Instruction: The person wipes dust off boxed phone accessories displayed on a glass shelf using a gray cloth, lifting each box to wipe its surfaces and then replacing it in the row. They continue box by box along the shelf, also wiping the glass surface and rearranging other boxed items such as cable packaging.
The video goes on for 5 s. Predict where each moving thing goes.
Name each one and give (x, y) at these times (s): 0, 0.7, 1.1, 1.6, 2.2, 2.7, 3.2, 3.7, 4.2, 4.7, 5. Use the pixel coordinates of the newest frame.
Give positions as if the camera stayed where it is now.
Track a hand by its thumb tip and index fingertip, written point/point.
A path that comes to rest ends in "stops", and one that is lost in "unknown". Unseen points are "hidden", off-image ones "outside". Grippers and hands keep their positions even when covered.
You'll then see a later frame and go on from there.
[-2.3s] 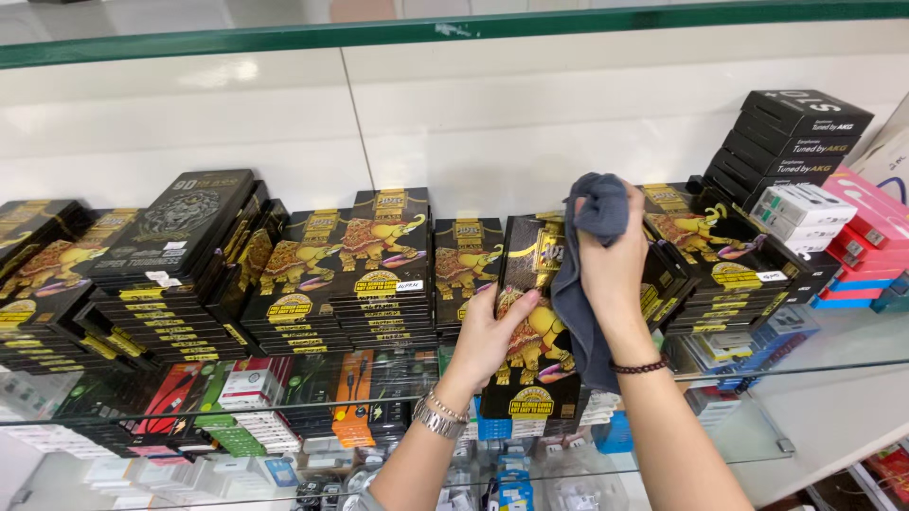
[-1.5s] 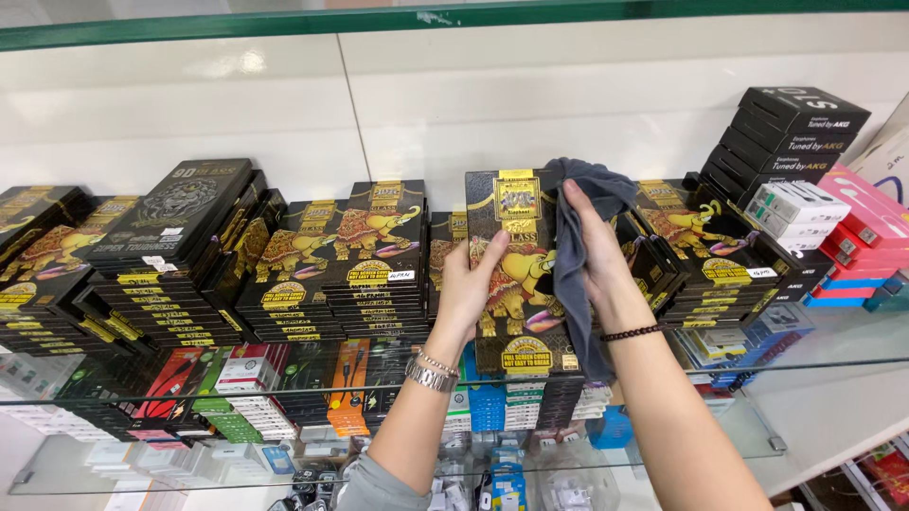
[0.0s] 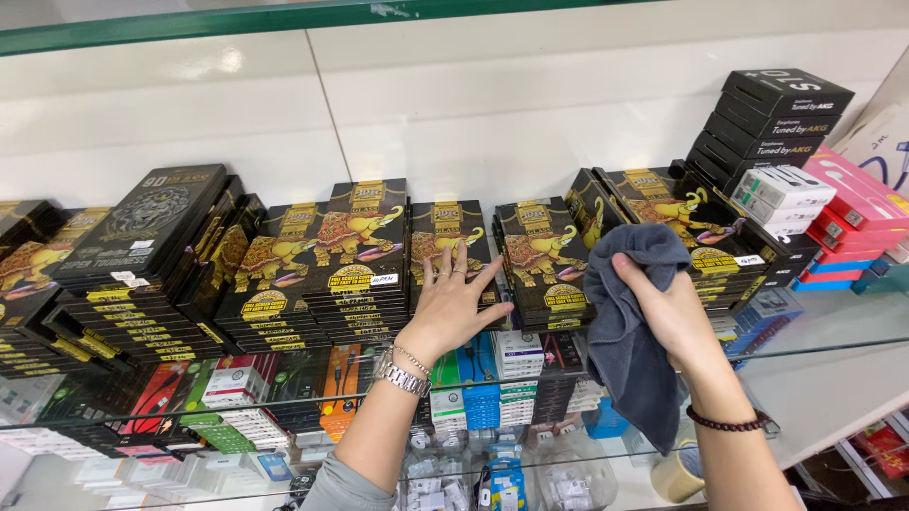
gray cloth: (632, 324) (646, 342) (599, 329) (559, 287) (585, 232) (570, 265) (532, 334) (565, 310) (647, 313) (610, 318) (602, 320)
black and gold elephant boxes: (544, 258) (560, 250) (533, 239) (541, 263) (527, 284) (518, 272) (478, 244) (451, 250) (457, 244) stops
black and gold elephant boxes: hidden hidden hidden hidden hidden hidden (537, 248) (537, 248) (545, 252) (577, 226) (541, 210)
left hand: (513, 307)/(500, 254) (562, 299)/(567, 259) (513, 231)/(485, 215) (499, 239)/(519, 236) (509, 267)/(509, 257) (500, 260)/(503, 250) (492, 240)/(474, 202) (491, 266)/(479, 250) (576, 318)/(574, 270) (598, 296)/(594, 251) (511, 200)/(524, 185)
right hand: (620, 258)/(610, 252) (670, 279)/(649, 266) (603, 285)/(612, 251) (519, 250)/(540, 188) (565, 152)/(574, 131) (562, 213)/(576, 194) (531, 284)/(536, 268) (553, 249)/(577, 229) (640, 272)/(658, 248) (626, 256)/(647, 226) (621, 263)/(635, 226)

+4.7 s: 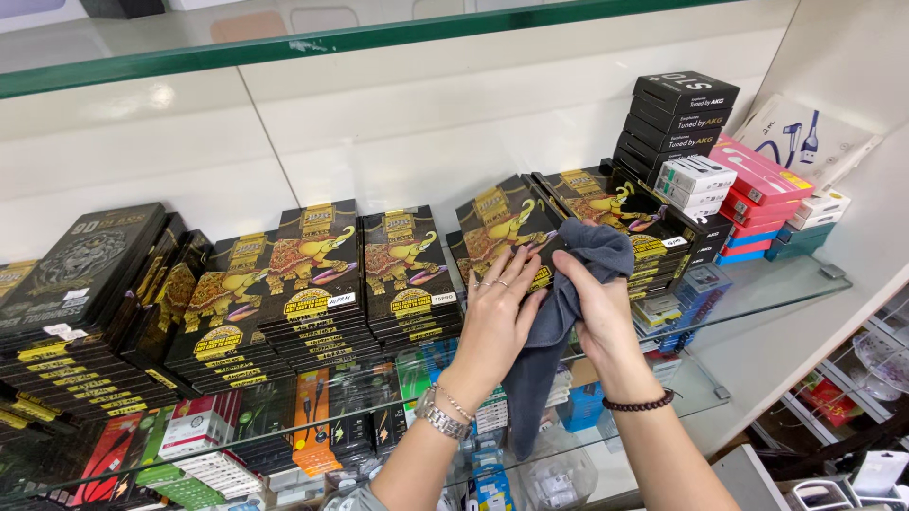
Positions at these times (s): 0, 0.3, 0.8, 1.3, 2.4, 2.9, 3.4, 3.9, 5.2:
gray cloth: (561, 315) (553, 319) (517, 279) (515, 255) (514, 309) (506, 297) (489, 297) (583, 260) (601, 311)
black and gold elephant boxes: (508, 234) (474, 222) (482, 278) (497, 321) (466, 265) (433, 254) (419, 245) (412, 255) (412, 255)
black and gold elephant boxes: hidden hidden hidden hidden hidden hidden hidden (501, 273) (517, 225)
left hand: (545, 297)/(536, 254) (453, 214)/(466, 198) (475, 257)/(480, 242) (501, 310)/(495, 295) (402, 254)/(444, 241) (414, 228)/(406, 222) (450, 285)/(433, 221) (497, 308)/(478, 250) (491, 214)/(511, 205)
right hand: (567, 255)/(583, 225) (563, 262)/(572, 226) (485, 233)/(494, 183) (486, 187)/(490, 182) (434, 323)/(434, 268) (484, 272)/(476, 253) (462, 249)/(461, 253) (560, 206)/(561, 215) (604, 265)/(613, 232)

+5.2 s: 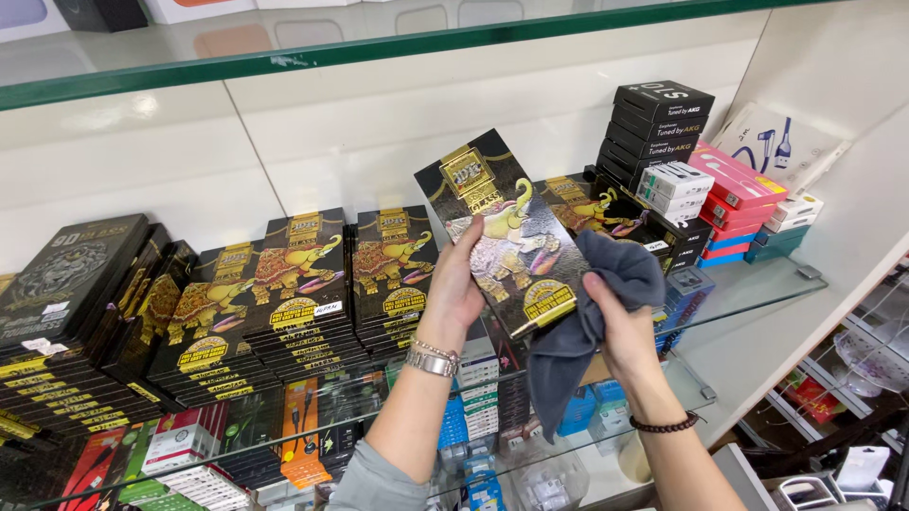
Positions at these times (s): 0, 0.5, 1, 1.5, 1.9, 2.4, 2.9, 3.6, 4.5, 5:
gray cloth: (585, 315) (527, 276) (509, 226) (527, 247) (536, 262) (522, 320) (522, 284) (506, 302) (472, 303) (637, 347)
black and gold elephant boxes: (501, 231) (491, 266) (509, 304) (502, 310) (492, 304) (450, 249) (402, 256) (385, 259) (385, 258) (393, 260)
left hand: (475, 221)/(495, 212) (457, 232)/(485, 234) (502, 271)/(504, 269) (508, 283)/(502, 286) (488, 282)/(488, 274) (439, 227)/(384, 187) (436, 302)/(429, 259) (435, 308)/(425, 258) (434, 306)/(429, 264) (562, 230)/(514, 218)
right hand: (588, 270)/(596, 236) (481, 239)/(490, 193) (472, 198)/(482, 168) (481, 191)/(489, 191) (530, 186)/(527, 186) (498, 282)/(497, 262) (485, 232)/(509, 203) (474, 260)/(478, 245) (448, 254)/(447, 254) (630, 288)/(622, 277)

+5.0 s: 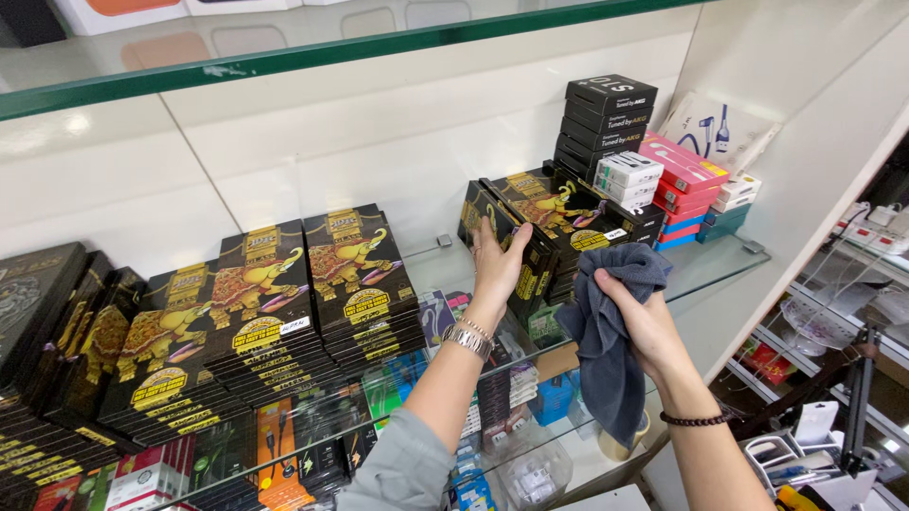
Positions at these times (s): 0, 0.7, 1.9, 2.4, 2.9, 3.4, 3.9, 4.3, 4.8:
gray cloth: (611, 329) (507, 328) (567, 263) (509, 262) (504, 305) (465, 263) (470, 276) (509, 339) (529, 335)
black and gold elephant box: (493, 234) (480, 243) (503, 254) (494, 273) (402, 236) (351, 228) (368, 226) (425, 226) (435, 261)
left hand: (529, 222)/(482, 214) (467, 258)/(462, 249) (460, 256)/(469, 232) (464, 264)/(461, 244) (385, 239)/(366, 212) (324, 227)/(311, 209) (345, 231)/(343, 214) (414, 225)/(375, 194) (431, 242)/(400, 206)
right hand: (599, 272)/(590, 262) (478, 261)/(490, 225) (527, 245)/(551, 208) (449, 228)/(458, 181) (470, 261)/(479, 217) (430, 271)/(416, 240) (441, 266)/(437, 239) (490, 341)/(475, 306) (512, 288)/(512, 249)

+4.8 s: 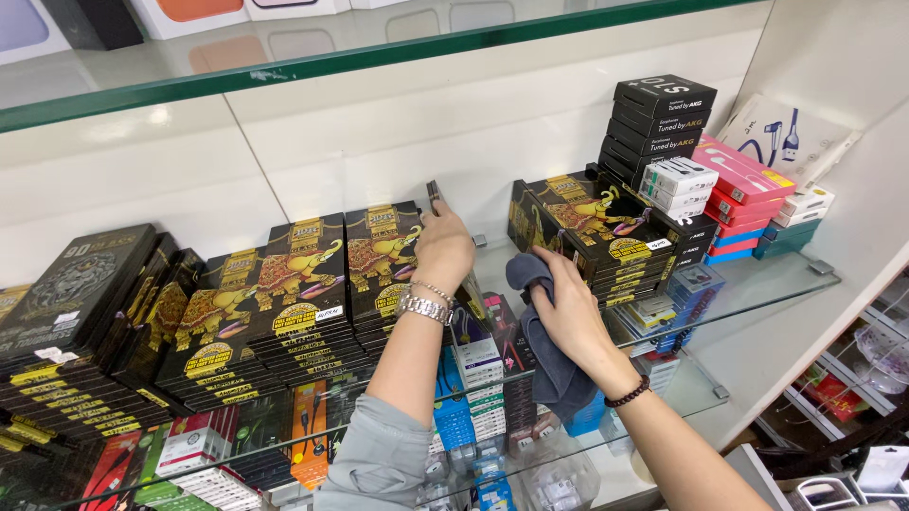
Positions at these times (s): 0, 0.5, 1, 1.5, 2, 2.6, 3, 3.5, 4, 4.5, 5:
gray cloth: (551, 338) (519, 351) (553, 359) (631, 360) (537, 262) (618, 269) (543, 276) (544, 266) (570, 339) (518, 346) (531, 331)
black and gold elephant boxes: (537, 234) (537, 234) (537, 234) (534, 259) (516, 252) (558, 219) (519, 258) (517, 256) (524, 263) (458, 272) (455, 268)
left hand: (459, 237)/(431, 200) (464, 251)/(458, 247) (481, 242)/(464, 227) (531, 233)/(516, 230) (517, 264)/(511, 239) (542, 232)/(496, 197) (501, 252)/(539, 242) (486, 245)/(522, 237) (516, 239)/(507, 229) (485, 258)/(476, 230) (473, 256)/(460, 239)
right hand: (536, 288)/(539, 248) (488, 296)/(486, 266) (529, 310)/(524, 284) (634, 303)/(619, 290) (521, 220)/(526, 175) (592, 232)/(594, 217) (523, 237)/(526, 211) (529, 227)/(546, 188) (544, 310)/(568, 274) (485, 324)/(492, 294) (496, 318)/(501, 283)

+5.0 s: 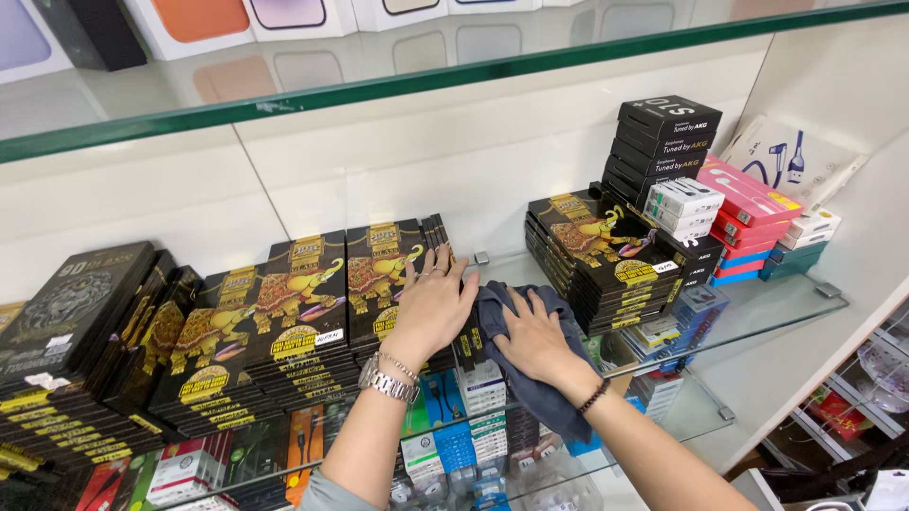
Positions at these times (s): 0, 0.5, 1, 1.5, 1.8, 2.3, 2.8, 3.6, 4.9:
gray cloth: (533, 352) (524, 315) (550, 372) (515, 316) (532, 337) (615, 397) (679, 350) (631, 304) (592, 359)
black and gold elephant boxes: (599, 236) (599, 236) (599, 236) (599, 236) (599, 236) (599, 238) (608, 278) (596, 365) (530, 274)
left hand: (474, 277)/(461, 259) (497, 336)/(468, 267) (470, 351)/(469, 287) (491, 342)/(470, 281) (521, 310)/(494, 254) (619, 310)/(621, 261) (601, 317)/(577, 277) (583, 301)/(602, 299) (550, 326)/(536, 290)
right hand: (497, 339)/(503, 303) (487, 311)/(497, 273) (533, 364)/(521, 319) (494, 303)/(497, 266) (504, 309)/(503, 279) (616, 413)/(617, 373) (671, 309)/(686, 288) (606, 286)/(616, 237) (572, 333)/(593, 301)

